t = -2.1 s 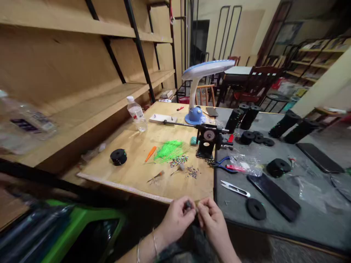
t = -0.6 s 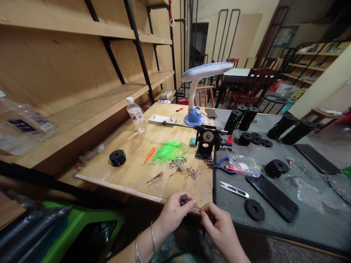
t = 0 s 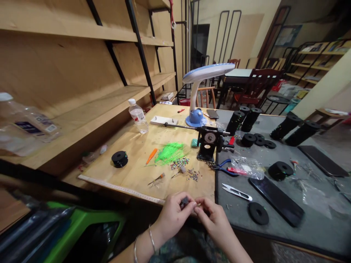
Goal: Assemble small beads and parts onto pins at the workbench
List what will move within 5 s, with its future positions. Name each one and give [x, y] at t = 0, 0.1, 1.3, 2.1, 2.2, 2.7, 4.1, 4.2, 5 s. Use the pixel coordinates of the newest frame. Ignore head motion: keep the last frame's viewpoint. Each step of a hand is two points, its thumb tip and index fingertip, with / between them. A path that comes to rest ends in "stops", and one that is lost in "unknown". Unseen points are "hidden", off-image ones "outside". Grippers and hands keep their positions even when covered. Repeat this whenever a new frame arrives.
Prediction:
pin bundle with gray beads: [185, 201] [186, 196] [185, 188] stops
pin bundle with orange beads: [159, 178] [159, 178] [167, 188] [189, 208] [190, 208] [187, 205] [191, 210] [192, 211] [192, 213]
bunch of thin golden pins: [197, 205] [196, 203] [194, 205] [197, 212] [198, 210] [195, 212] [199, 208] stops
left hand: [161, 200]/[160, 206] [159, 197]/[159, 199] [137, 192]/[137, 190] [162, 210]/[157, 211] [162, 211]/[157, 211] [161, 208]/[157, 208] [164, 213]/[159, 213] [165, 213]/[159, 215] [163, 215]/[159, 218]
right hand: [160, 205]/[159, 208] [162, 204]/[164, 213] [164, 204]/[165, 213] [166, 208]/[167, 218] [167, 206]/[167, 214] [159, 213]/[162, 224] [168, 203]/[167, 213] [167, 204]/[167, 214] [168, 204]/[170, 213]

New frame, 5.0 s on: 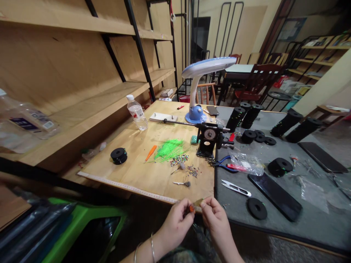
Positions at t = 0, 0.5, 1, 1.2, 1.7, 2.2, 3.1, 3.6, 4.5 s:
pin bundle with gray beads: [185, 184] [185, 184] [185, 184] [185, 184] [185, 184] [185, 184] [186, 184] [187, 193] [193, 202]
pin bundle with orange beads: [191, 208] [188, 200] [173, 183] [179, 195] [187, 202] [184, 202] [154, 172] stops
bunch of thin golden pins: [199, 202] [197, 206] [201, 207] [199, 206] [198, 206] [192, 207] [201, 198] [198, 203] [197, 202]
left hand: [162, 211]/[158, 214] [159, 202]/[159, 204] [144, 187]/[145, 184] [149, 199]/[151, 197] [164, 205]/[159, 207] [156, 206]/[155, 210] [147, 185]/[151, 182] [157, 194]/[153, 193] [164, 202]/[161, 204]
right hand: [168, 200]/[170, 208] [160, 208]/[165, 215] [167, 209]/[174, 218] [166, 206]/[171, 216] [166, 206]/[168, 216] [159, 207]/[158, 211] [169, 195]/[170, 204] [168, 199]/[168, 208] [163, 197]/[163, 204]

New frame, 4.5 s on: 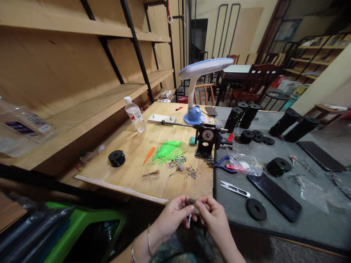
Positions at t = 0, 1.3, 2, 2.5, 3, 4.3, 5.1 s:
right hand: [161, 199]/[162, 205] [164, 204]/[164, 212] [159, 204]/[161, 213] [159, 204]/[162, 213] [159, 202]/[162, 212] [158, 203]/[161, 213] [160, 201]/[162, 210]

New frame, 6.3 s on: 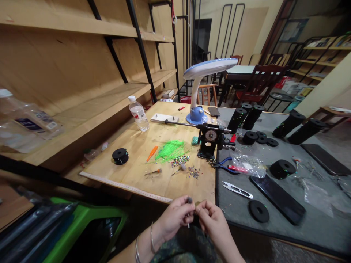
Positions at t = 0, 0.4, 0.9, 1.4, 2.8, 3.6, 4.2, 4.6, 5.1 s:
left hand: [162, 206]/[158, 206] [164, 205]/[158, 207] [166, 207]/[159, 211] [167, 209]/[163, 211] [160, 205]/[155, 205] [164, 204]/[158, 205] [162, 205]/[156, 206] stops
right hand: [162, 203]/[165, 213] [163, 202]/[164, 210] [167, 198]/[168, 207] [166, 201]/[168, 210] [164, 206]/[167, 212] [160, 206]/[164, 214] [159, 208]/[160, 213] stops

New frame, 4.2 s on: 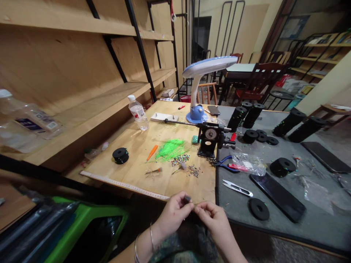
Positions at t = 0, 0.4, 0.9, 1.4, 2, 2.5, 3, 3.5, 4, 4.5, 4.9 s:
left hand: [163, 204]/[156, 204] [162, 204]/[156, 205] [163, 204]/[157, 205] [162, 204]/[157, 205] [160, 205]/[156, 208] [160, 205]/[156, 207] [159, 203]/[152, 207] [160, 205]/[152, 208] [160, 205]/[153, 208] [163, 207]/[155, 210] [165, 209]/[156, 212]
right hand: [159, 206]/[161, 212] [158, 207]/[164, 214] [160, 208]/[163, 214] [159, 208]/[164, 214] [159, 203]/[164, 211] [159, 205]/[164, 212] [163, 208]/[164, 211] [166, 204]/[166, 211] [166, 205]/[167, 211] [168, 205]/[168, 209] [168, 208]/[167, 211]

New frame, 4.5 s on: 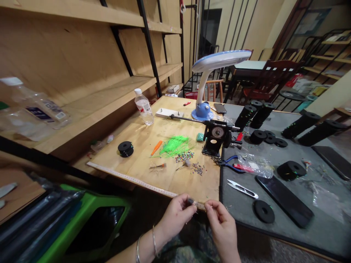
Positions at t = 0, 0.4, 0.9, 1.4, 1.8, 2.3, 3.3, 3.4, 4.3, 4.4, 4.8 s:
right hand: [171, 203]/[170, 206] [171, 206]/[170, 208] [170, 207]/[168, 209] [168, 208]/[166, 209] [167, 211]/[166, 202] [169, 214]/[165, 202] [168, 206]/[169, 211] [168, 206]/[169, 204] [173, 204]/[173, 211] [173, 204]/[173, 210] [172, 205]/[171, 207]

